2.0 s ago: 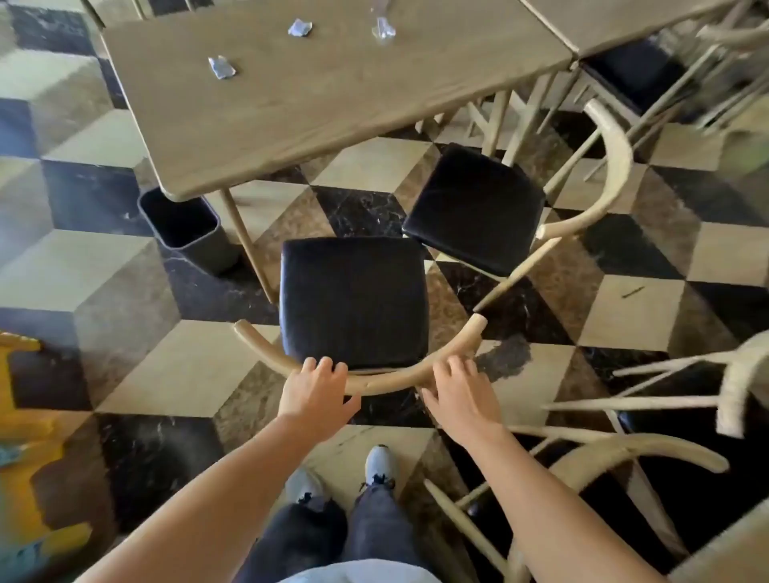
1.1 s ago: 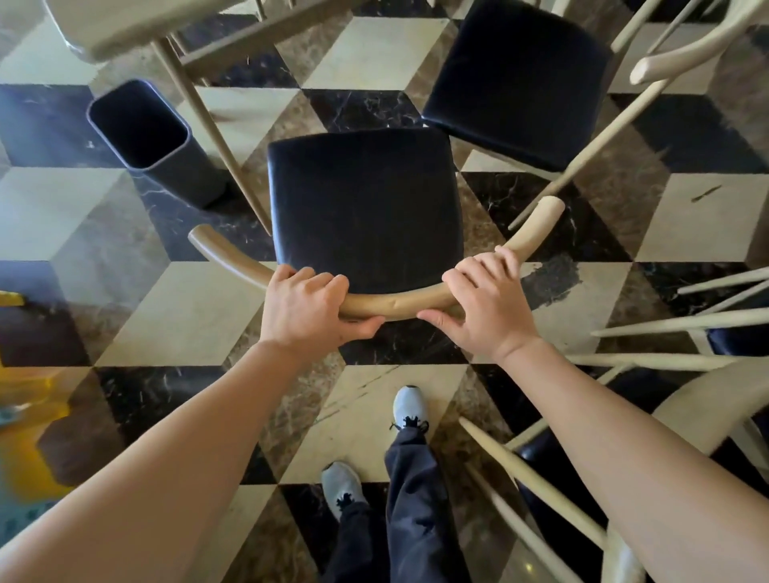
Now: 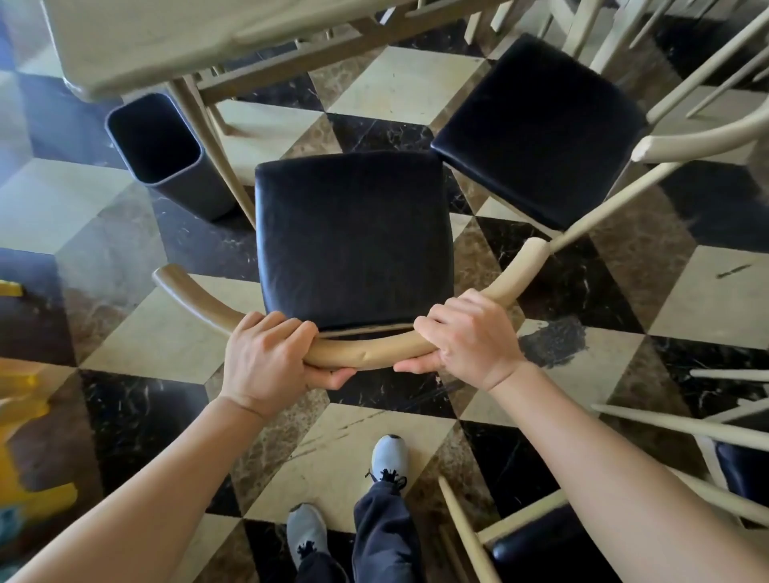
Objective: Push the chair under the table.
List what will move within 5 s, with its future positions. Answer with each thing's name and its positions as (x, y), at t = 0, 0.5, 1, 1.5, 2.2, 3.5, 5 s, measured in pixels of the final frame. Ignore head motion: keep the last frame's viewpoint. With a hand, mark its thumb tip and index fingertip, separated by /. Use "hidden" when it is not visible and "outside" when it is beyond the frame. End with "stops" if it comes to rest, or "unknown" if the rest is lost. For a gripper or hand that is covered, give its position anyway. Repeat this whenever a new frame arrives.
wooden chair with black seat: (357, 250) (338, 215) (320, 173) (324, 148) (328, 156) (321, 157) (333, 135)
left hand: (354, 361)/(301, 348) (345, 295)/(293, 292) (313, 217)/(263, 215) (329, 150)/(280, 158) (335, 151)/(292, 166) (336, 149)/(294, 155) outside
right hand: (396, 353)/(436, 328) (385, 285)/(420, 263) (358, 216)/(388, 196) (370, 148)/(399, 133) (374, 153)/(400, 137) (369, 135)/(396, 126) outside

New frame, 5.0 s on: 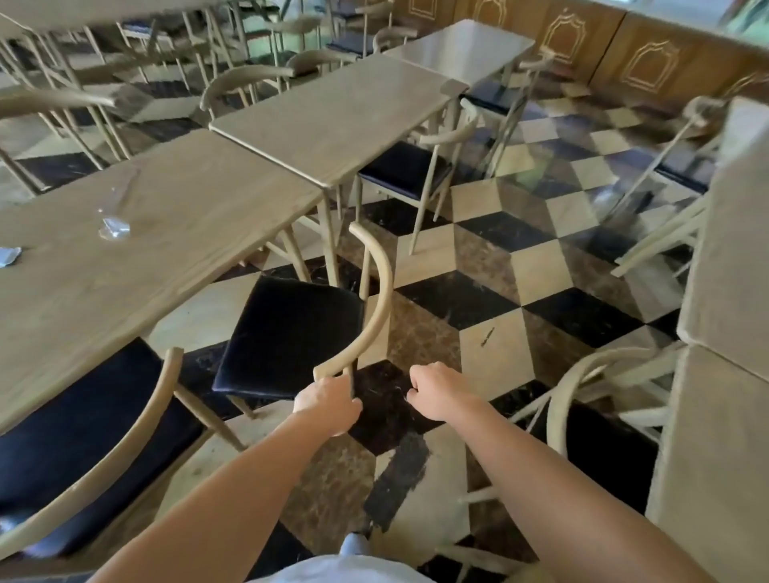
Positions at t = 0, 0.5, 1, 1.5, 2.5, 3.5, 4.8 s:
wooden chair with black seat: (300, 337) (300, 337) (300, 337) (306, 332) (304, 331) (280, 328) (266, 302)
left hand: (357, 393)/(345, 390) (360, 337)/(353, 338) (361, 299)/(356, 304) (378, 319)/(364, 325) (380, 320)/(362, 337) (326, 349)/(301, 362) (287, 323)/(267, 337)
right hand: (406, 386)/(412, 381) (396, 334)/(400, 328) (380, 292)/(376, 285) (395, 291)/(382, 282) (387, 301)/(378, 291) (347, 318)/(344, 309) (321, 302)/(325, 288)

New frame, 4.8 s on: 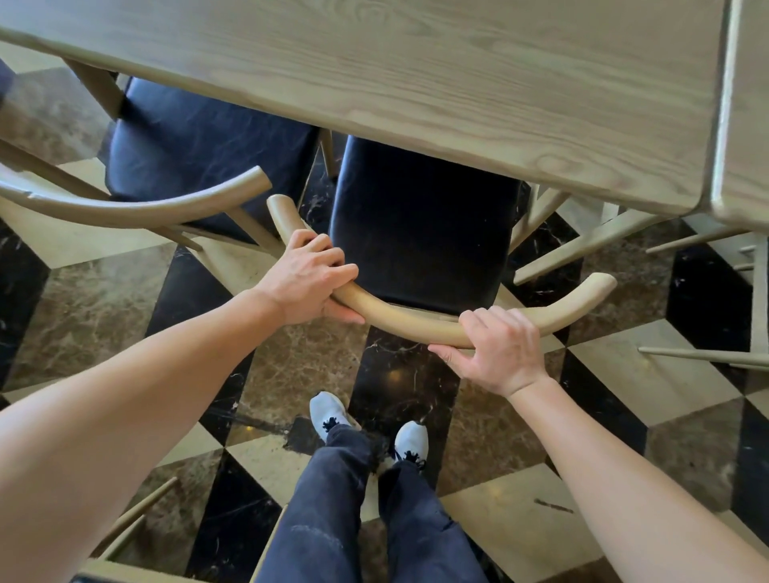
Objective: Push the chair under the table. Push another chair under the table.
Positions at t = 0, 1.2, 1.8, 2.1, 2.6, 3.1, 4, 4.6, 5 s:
wooden chair with black seat: (421, 231) (435, 232) (425, 233) (413, 212) stops
left hand: (365, 312)/(346, 280) (365, 300)/(349, 266) (358, 309)/(357, 297) (237, 270)/(223, 267) outside outside outside outside outside
right hand: (436, 338)/(470, 327) (434, 326)/(468, 314) (440, 337)/(449, 323) (365, 295)/(374, 301) (24, 235)/(44, 240) outside outside outside outside

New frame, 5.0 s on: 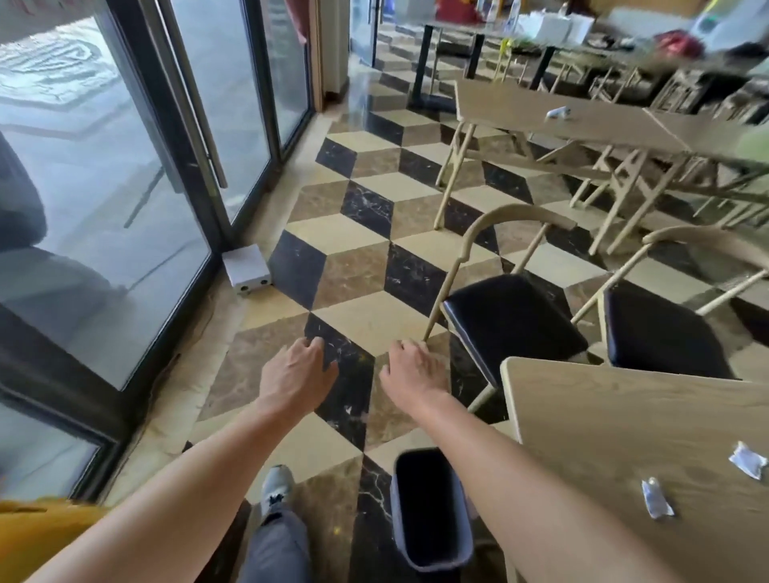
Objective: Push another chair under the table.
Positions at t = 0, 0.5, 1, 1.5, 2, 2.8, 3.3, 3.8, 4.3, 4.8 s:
wooden chair with black seat: (513, 322) (513, 322) (513, 322) (513, 322) (513, 322) (513, 322) (512, 305) (520, 301) (536, 314) (553, 326)
left hand: (337, 356)/(318, 357) (357, 211)/(347, 209) (427, 155)/(421, 154) (488, 141)/(487, 143) (517, 167)/(520, 170) (512, 200)/(525, 206) (503, 204)/(520, 211) (521, 210)/(537, 219) (544, 224)/(560, 239) (564, 244)/(579, 260)
right hand: (387, 359)/(390, 349) (381, 231)/(388, 229) (446, 183)/(453, 187) (485, 174)/(495, 181) (500, 196)/(499, 202) (492, 206)/(491, 219) (492, 209)/(488, 223) (508, 206)/(495, 225) (527, 232)/(513, 242) (549, 245)/(530, 257)

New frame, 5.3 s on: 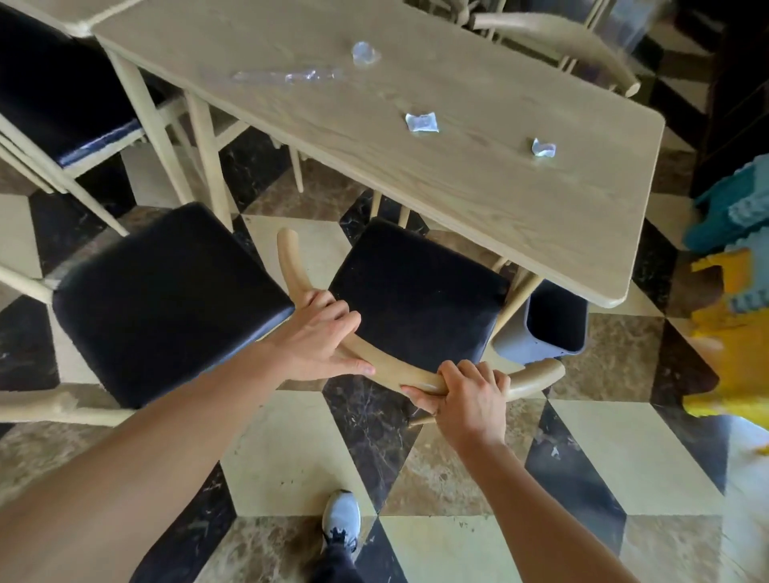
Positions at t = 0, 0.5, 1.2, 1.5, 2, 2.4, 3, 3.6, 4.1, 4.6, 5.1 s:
wooden chair with black seat: (417, 307) (420, 289) (427, 279) (427, 277) (430, 274) (429, 279) stops
left hand: (370, 367)/(345, 335) (363, 309)/(339, 286) (388, 288)/(365, 265) (390, 287)/(367, 264) (404, 293)/(379, 268) (405, 299)/(376, 269) (330, 322)/(316, 310) outside outside outside outside
right hand: (410, 381)/(448, 389) (397, 331)/(435, 348) (422, 309)/(458, 323) (424, 309)/(458, 322) (439, 311)/(472, 320) (444, 321)/(471, 311) (433, 353)/(445, 337) outside outside outside outside

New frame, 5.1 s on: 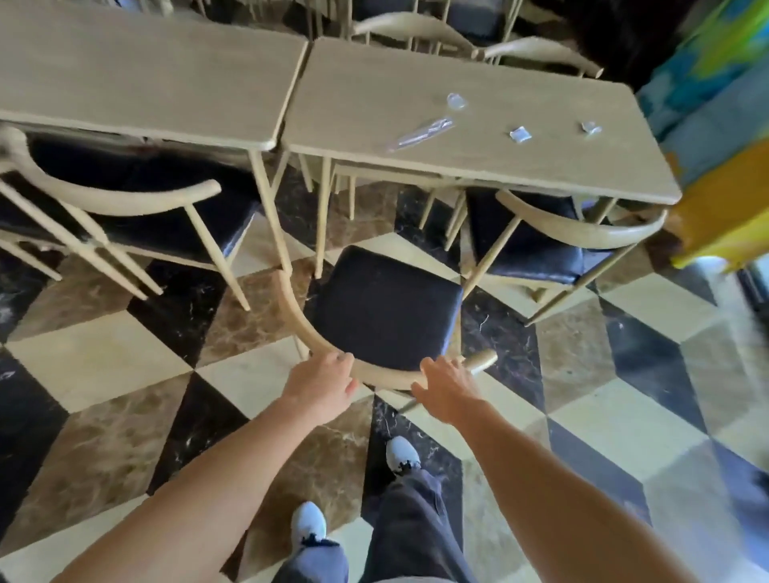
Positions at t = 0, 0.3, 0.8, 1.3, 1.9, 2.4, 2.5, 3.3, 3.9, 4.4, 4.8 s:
wooden chair with black seat: (384, 313) (384, 313) (384, 319) (387, 314) (394, 277) (396, 247) (397, 242) (390, 230) stops
left hand: (358, 371)/(350, 357) (352, 378)/(343, 356) (374, 376)/(352, 363) (381, 365)/(356, 349) (400, 302)/(373, 292) (412, 259)/(384, 253) (414, 251)/(386, 247) (411, 223)/(383, 220) (416, 218)/(389, 216) stops
right hand: (414, 381)/(427, 373) (398, 401)/(414, 377) (406, 387)/(423, 376) (410, 371)/(432, 365) (429, 305)/(441, 302) (438, 260)/(444, 257) (438, 252)/(446, 251) (432, 225)/(441, 222) (437, 221)/(445, 219) stops

